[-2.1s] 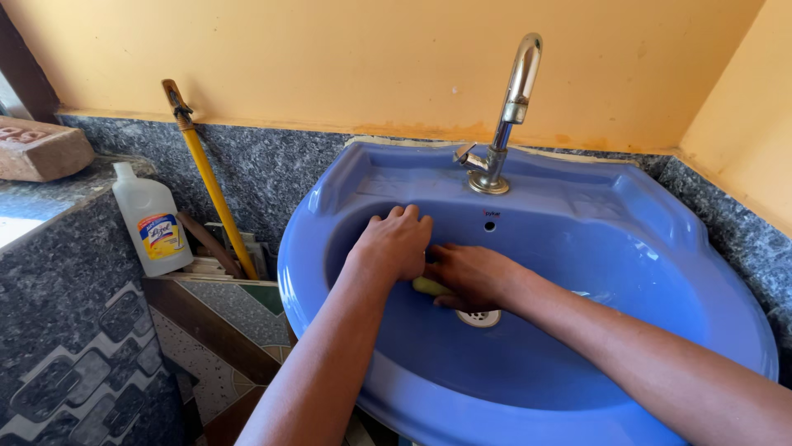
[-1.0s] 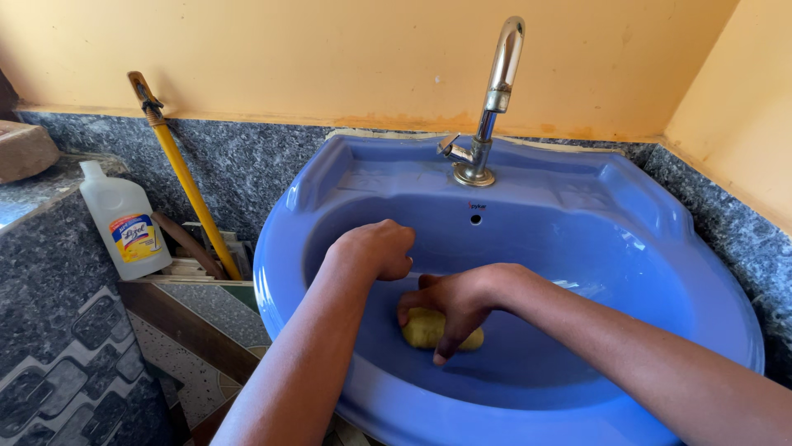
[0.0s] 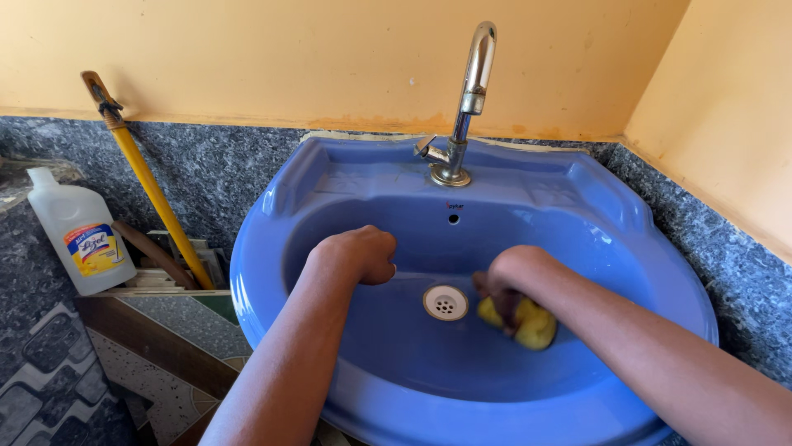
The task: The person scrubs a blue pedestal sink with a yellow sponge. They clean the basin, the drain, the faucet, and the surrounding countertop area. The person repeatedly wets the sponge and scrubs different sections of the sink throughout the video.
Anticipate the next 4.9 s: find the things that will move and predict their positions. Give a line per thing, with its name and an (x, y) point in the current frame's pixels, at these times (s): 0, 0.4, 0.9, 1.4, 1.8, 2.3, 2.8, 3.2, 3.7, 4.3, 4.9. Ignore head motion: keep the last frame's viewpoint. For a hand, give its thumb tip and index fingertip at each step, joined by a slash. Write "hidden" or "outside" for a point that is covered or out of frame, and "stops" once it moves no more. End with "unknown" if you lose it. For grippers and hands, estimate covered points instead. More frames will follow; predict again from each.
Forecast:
yellow sponge: (520, 320) (465, 333) (402, 333) (395, 327) (416, 248) (408, 253) (401, 251) (390, 235) (388, 227) (389, 221) (412, 232)
left hand: (386, 271)/(384, 262) (384, 270)/(379, 262) (383, 268)/(377, 258) (380, 257)/(377, 251) (381, 251)/(377, 241) (376, 247)/(374, 232) (365, 229)/(363, 214) (362, 226)/(360, 212) (366, 229)/(361, 209) (372, 225)/(367, 206) (380, 242)/(387, 214)
right hand: (506, 342)/(488, 296) (456, 350)/(437, 306) (406, 352)/(383, 314) (408, 352)/(377, 312) (432, 258)/(411, 230) (426, 267)/(407, 246) (416, 278)/(402, 249) (409, 265)/(398, 234) (401, 256)/(387, 226) (405, 251)/(388, 218) (437, 245)/(419, 211)

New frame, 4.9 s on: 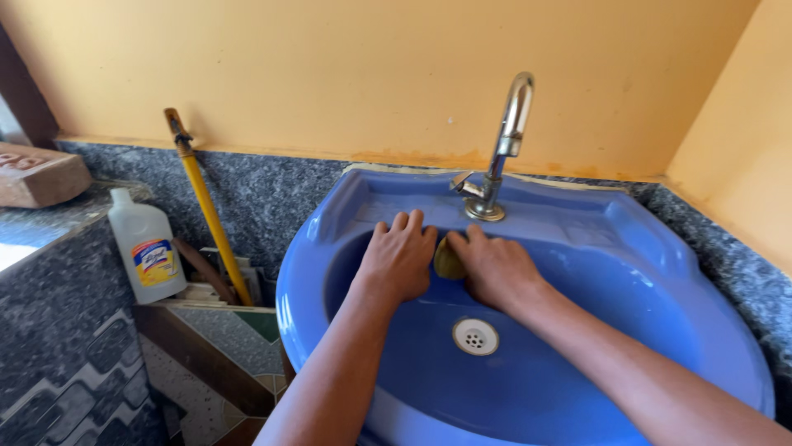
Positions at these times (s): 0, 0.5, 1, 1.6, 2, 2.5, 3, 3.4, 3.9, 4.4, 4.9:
yellow sponge: (449, 258) (513, 244) (576, 216) (578, 208) (526, 217) (519, 226) (560, 229) (520, 238) (520, 225) (533, 215) (507, 224)
left hand: (417, 266)/(426, 239) (409, 270)/(424, 235) (421, 268)/(430, 212) (424, 246)/(425, 216) (422, 248)/(423, 218) (426, 250)/(424, 215) (426, 248)/(425, 222) (429, 248)/(430, 215) (427, 251)/(431, 211) (431, 238)/(429, 214) (454, 228)/(446, 202)
right hand: (473, 272)/(457, 238) (524, 272)/(532, 225) (577, 223)/(593, 215) (589, 221)/(578, 205) (515, 234)/(525, 223) (511, 244)/(518, 218) (546, 250)/(549, 224) (512, 266)/(515, 240) (509, 244)/(508, 221) (522, 230)/(530, 209) (499, 242)/(513, 219)

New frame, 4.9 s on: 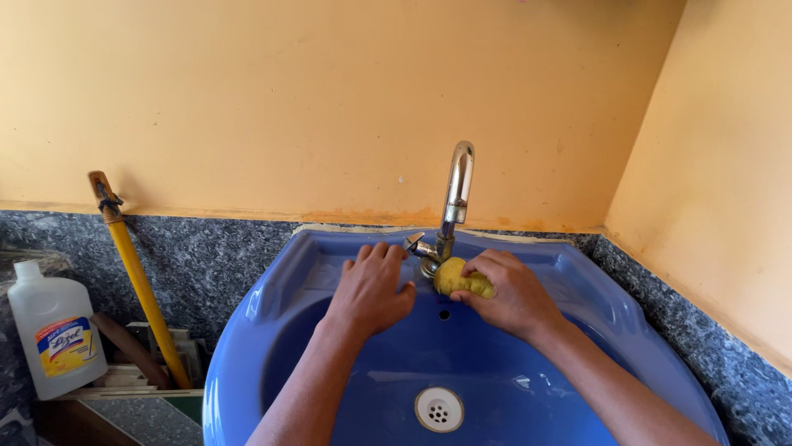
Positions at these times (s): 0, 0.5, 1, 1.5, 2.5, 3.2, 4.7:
yellow sponge: (462, 279) (435, 286) (358, 269) (386, 265) (400, 283) (401, 280) (282, 221)
left hand: (408, 285)/(399, 257) (437, 307)/(441, 253) (348, 281)/(357, 263) (400, 282)/(396, 261) (424, 304)/(408, 277) (423, 295)/(407, 265) (297, 246)/(300, 246)
right hand: (454, 298)/(468, 273) (448, 310)/(430, 267) (487, 276)/(487, 256) (484, 282)/(485, 263) (480, 289)/(481, 269) (479, 290)/(480, 272) (476, 294)/(474, 281)

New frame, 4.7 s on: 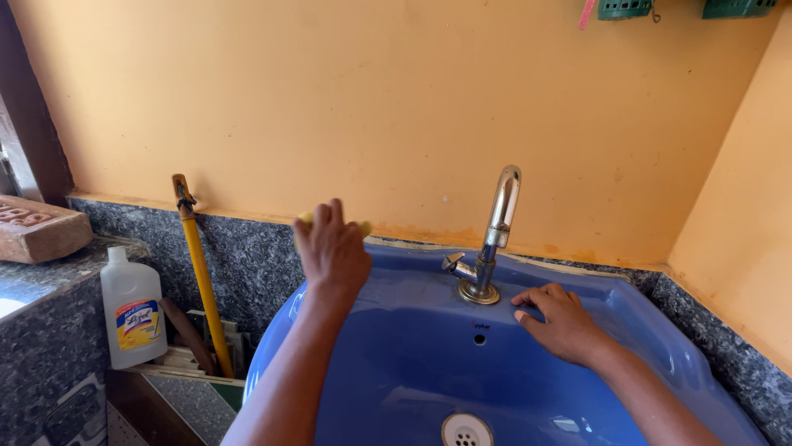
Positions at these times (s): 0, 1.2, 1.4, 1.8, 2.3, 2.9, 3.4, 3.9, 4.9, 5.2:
yellow sponge: (333, 227) (294, 348) (302, 372) (340, 445) outside outside outside outside (680, 400) (632, 348)
left hand: (344, 252)/(347, 252) (303, 349)/(287, 355) (305, 376)/(298, 374) (355, 426)/(363, 444) (368, 427)/outside (274, 374)/(278, 382) outside outside (334, 374)/(342, 307) (368, 346)/(356, 281)
right hand: (520, 319)/(519, 305) (532, 424)/(527, 395) (538, 434)/(531, 408) (533, 436)/(527, 414) outside/(345, 438) outside outside outside (653, 412)/(677, 376) (601, 359)/(638, 340)

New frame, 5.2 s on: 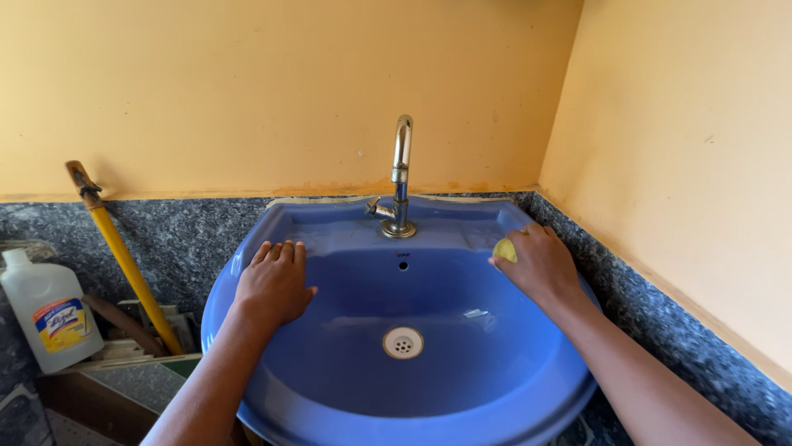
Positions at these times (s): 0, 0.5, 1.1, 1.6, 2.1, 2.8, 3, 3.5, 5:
yellow sponge: (509, 251) (456, 230) (423, 237) (446, 229) (449, 225) (453, 222) (417, 232) (444, 232) (395, 237)
left hand: (315, 290)/(295, 240) (354, 246)/(321, 224) (351, 247)/(329, 244) (352, 250)/(331, 240) (352, 256)/(329, 240) (350, 267)/(330, 237) (350, 268)/(330, 235) (348, 269)/(328, 237) (385, 249)/(381, 235)
right hand: (489, 263)/(513, 245) (430, 236)/(444, 224) (402, 255)/(420, 225) (431, 235)/(447, 220) (435, 231)/(462, 209) (448, 228)/(463, 226) (411, 242)/(415, 222) (429, 243)/(441, 223) (406, 233)/(409, 220)

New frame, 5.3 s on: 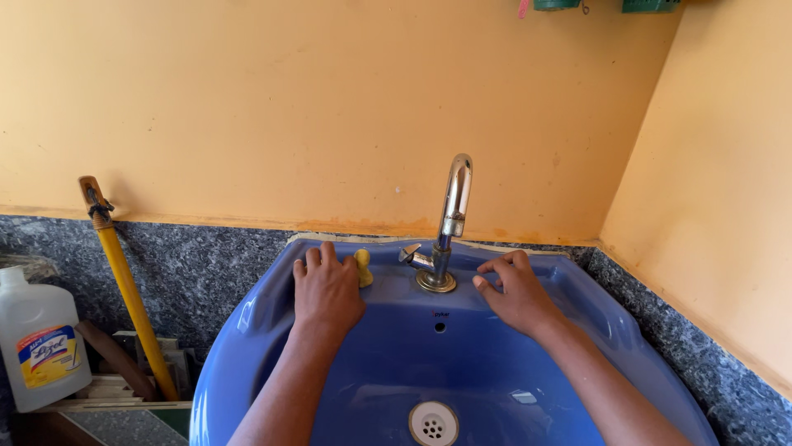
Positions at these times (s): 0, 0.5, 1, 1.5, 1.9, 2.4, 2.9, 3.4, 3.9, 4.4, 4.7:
yellow sponge: (355, 268) (364, 263) (387, 272) (362, 268) (355, 268) (357, 271) (322, 233) (395, 245) (340, 241) (342, 243) (303, 244)
left hand: (349, 291)/(345, 268) (397, 278)/(395, 242) (402, 280)/(396, 261) (384, 280)/(367, 258) (366, 279)/(355, 256) (379, 277)/(362, 266) (356, 221)/(340, 222) (397, 256)/(398, 240) (353, 249)/(346, 234) (353, 255)/(353, 235) (311, 255)/(305, 235)
right hand: (474, 281)/(480, 271) (468, 295)/(472, 279) (468, 297)/(472, 282) (470, 297)/(471, 287) stops

